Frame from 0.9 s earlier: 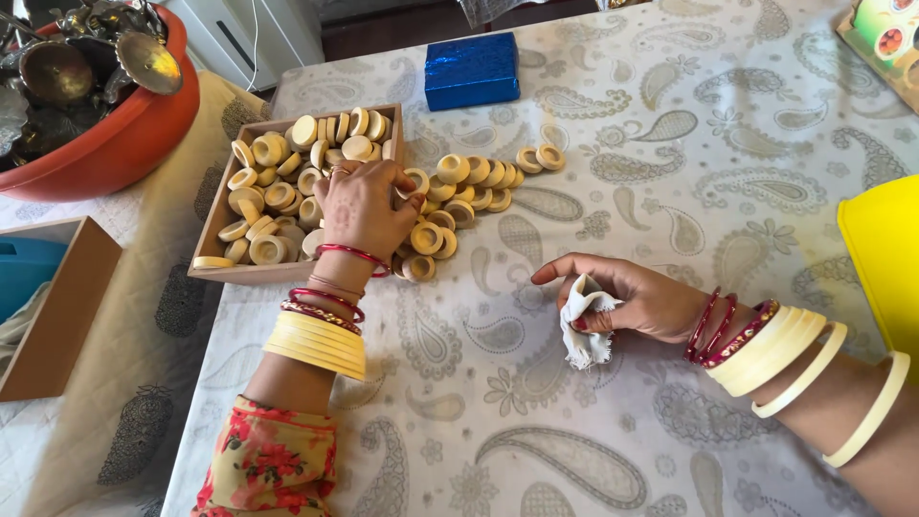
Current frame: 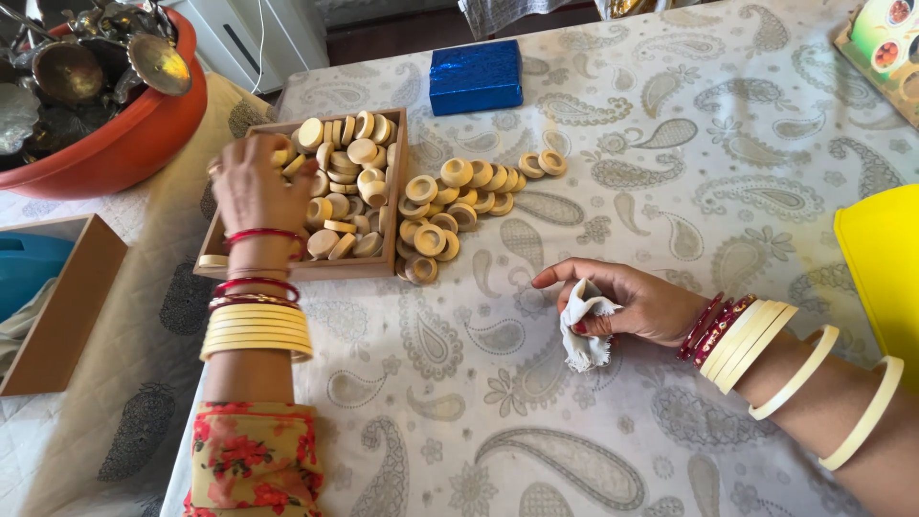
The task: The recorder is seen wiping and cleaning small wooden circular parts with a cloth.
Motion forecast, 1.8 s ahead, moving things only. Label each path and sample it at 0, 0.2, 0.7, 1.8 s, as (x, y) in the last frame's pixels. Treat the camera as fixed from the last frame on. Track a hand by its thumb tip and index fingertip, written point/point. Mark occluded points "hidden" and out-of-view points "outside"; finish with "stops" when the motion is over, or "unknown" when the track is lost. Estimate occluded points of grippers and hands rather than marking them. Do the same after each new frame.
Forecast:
white cloth: (586, 323) (584, 323) (586, 324) (626, 247)
left hand: (322, 160)/(293, 149) (306, 182)/(240, 143) (345, 218)/(319, 176) (563, 354)/(559, 328)
right hand: (575, 338)/(534, 287) (575, 338)/(534, 287) (579, 339)/(538, 291) (623, 243)/(619, 224)

